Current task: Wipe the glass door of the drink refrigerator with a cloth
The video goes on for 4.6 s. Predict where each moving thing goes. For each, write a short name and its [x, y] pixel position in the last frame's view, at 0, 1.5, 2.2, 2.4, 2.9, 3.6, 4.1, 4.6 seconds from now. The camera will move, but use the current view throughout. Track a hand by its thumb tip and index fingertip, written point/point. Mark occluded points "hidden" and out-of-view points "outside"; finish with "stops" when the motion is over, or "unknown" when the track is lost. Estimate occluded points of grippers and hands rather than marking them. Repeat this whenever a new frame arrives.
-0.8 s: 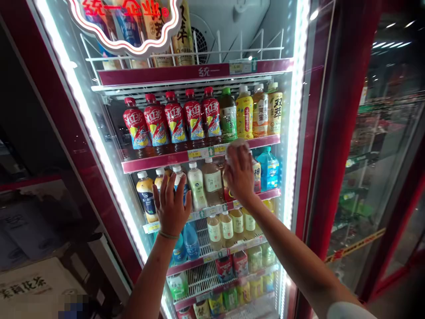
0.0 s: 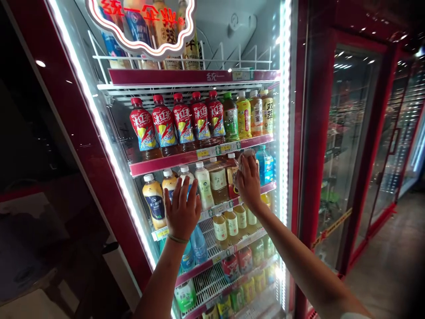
small white cloth: [246, 160] [221, 163] [219, 175] [208, 165] [206, 178] [234, 170] [239, 166] [252, 161]
left hand: [197, 195]/[198, 180] [193, 200]/[195, 185] [187, 203]/[187, 190] [186, 203]/[187, 190] [186, 204]/[187, 190] [186, 204]/[188, 190] [188, 204]/[189, 190] [199, 201]/[199, 185]
right hand: [236, 174]/[239, 157] [221, 186]/[217, 169] [219, 193]/[210, 181] [212, 188]/[203, 173] [213, 196]/[202, 185] [228, 186]/[225, 172] [231, 184]/[230, 168] [242, 178]/[244, 162]

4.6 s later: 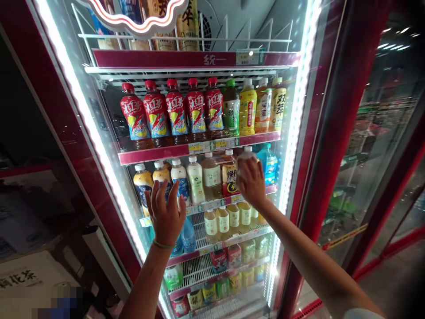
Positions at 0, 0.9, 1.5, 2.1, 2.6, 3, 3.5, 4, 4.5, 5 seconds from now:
small white cloth: [246, 160] [275, 170] [305, 138] [301, 134] [291, 139] [247, 162] [216, 163] [155, 161] [131, 179] [249, 148]
left hand: [182, 196]/[181, 181] [243, 181]/[247, 166] [267, 181]/[274, 165] [259, 190]/[265, 174] [222, 196]/[225, 180] [189, 202]/[188, 186] [165, 206]/[160, 190] [134, 217]/[129, 199] [120, 217]/[112, 197] [199, 195]/[201, 178]
right hand: [234, 177]/[235, 161] [267, 180]/[270, 165] [290, 159]/[299, 142] [285, 154]/[293, 137] [271, 159]/[280, 140] [236, 179]/[237, 163] [208, 183]/[204, 166] [154, 183]/[142, 164] [139, 198]/[120, 183] [242, 166]/[243, 148]

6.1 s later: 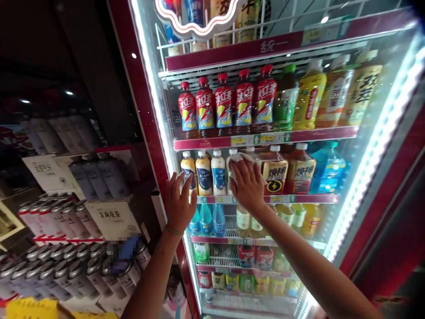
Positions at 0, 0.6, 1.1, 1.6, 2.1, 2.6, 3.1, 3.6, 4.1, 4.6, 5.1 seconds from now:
small white cloth: [242, 161] [180, 179] [201, 170] [231, 163] [249, 161] [306, 182] [393, 187] [242, 185] [177, 194] [177, 201] [205, 181]
left hand: [194, 190]/[193, 176] [165, 197]/[163, 182] [171, 199]/[167, 184] [191, 197]/[189, 183] [208, 196]/[207, 182] [238, 199]/[239, 184] [258, 202]/[261, 186] [206, 206]/[204, 192] [164, 208]/[161, 194] [163, 208]/[159, 195] [188, 205]/[184, 191]
right hand: [231, 178]/[232, 161] [183, 190]/[172, 177] [197, 188]/[188, 175] [218, 184]/[215, 168] [235, 183]/[236, 166] [293, 198]/[293, 182] [354, 197]/[377, 182] [230, 199]/[235, 184] [179, 205]/[170, 194] [183, 210]/[169, 202] [209, 196]/[198, 183]

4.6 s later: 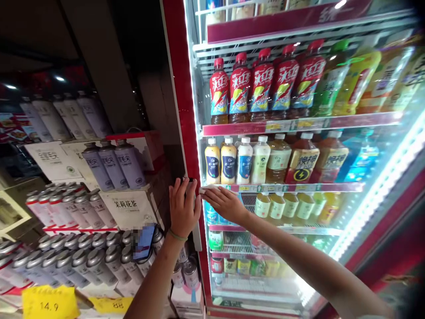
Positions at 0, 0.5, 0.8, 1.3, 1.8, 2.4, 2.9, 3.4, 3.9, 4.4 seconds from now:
small white cloth: [207, 190] [238, 169] [286, 133] [307, 168] [349, 188] [423, 188] [377, 193] [290, 193] [263, 186] [220, 192]
left hand: [197, 196]/[195, 182] [225, 193]/[226, 177] [243, 190]/[246, 174] [277, 189]/[285, 173] [321, 189]/[335, 172] [344, 199]/[354, 184] [332, 213]/[344, 199] [258, 213]/[260, 201] [227, 216]/[234, 206] [211, 226]/[218, 220]
right hand: [212, 198]/[199, 191] [240, 184]/[233, 171] [276, 158]/[273, 139] [304, 182]/[297, 167] [342, 198]/[337, 183] [388, 197]/[422, 184] [359, 208]/[376, 194] [282, 209]/[285, 195] [254, 203]/[255, 190] [220, 210]/[212, 198]

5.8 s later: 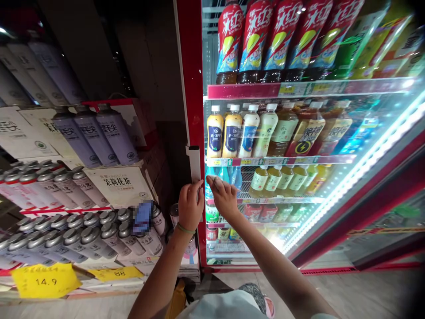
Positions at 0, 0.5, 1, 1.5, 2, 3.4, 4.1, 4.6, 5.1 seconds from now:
small white cloth: [213, 181] [213, 185] [222, 183] [237, 179] [289, 163] [382, 157] [388, 128] [267, 135] [219, 137]
left hand: [201, 189]/[204, 180] [201, 188]/[204, 180] [201, 187]/[203, 180] [216, 188]/[219, 181] [252, 185]/[254, 177] [337, 186]/[345, 174] [308, 168]/[315, 153] [252, 159]/[253, 144] [222, 153]/[226, 135]
right hand: [216, 190]/[209, 179] [215, 193]/[210, 180] [220, 191]/[214, 180] [231, 188]/[228, 177] [272, 177]/[273, 164] [354, 173]/[369, 156] [350, 148]/[386, 126] [262, 155]/[262, 137] [227, 154]/[218, 141]

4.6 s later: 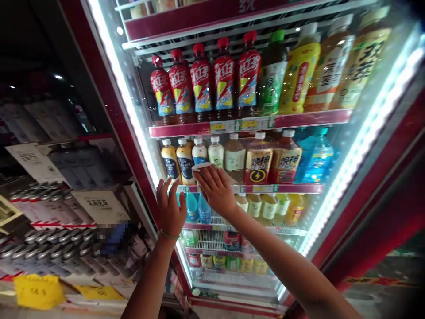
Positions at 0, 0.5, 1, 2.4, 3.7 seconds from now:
small white cloth: [203, 168] [159, 171] [313, 134] [148, 149] [367, 185]
left hand: [182, 193]/[179, 181] [146, 190]/[142, 177] [212, 184]/[212, 170] [142, 181]/[136, 166] [348, 198]/[345, 171]
right hand: [202, 187]/[194, 172] [168, 186]/[155, 175] [293, 159]/[304, 135] [158, 166]/[143, 152] [375, 195]/[378, 185]

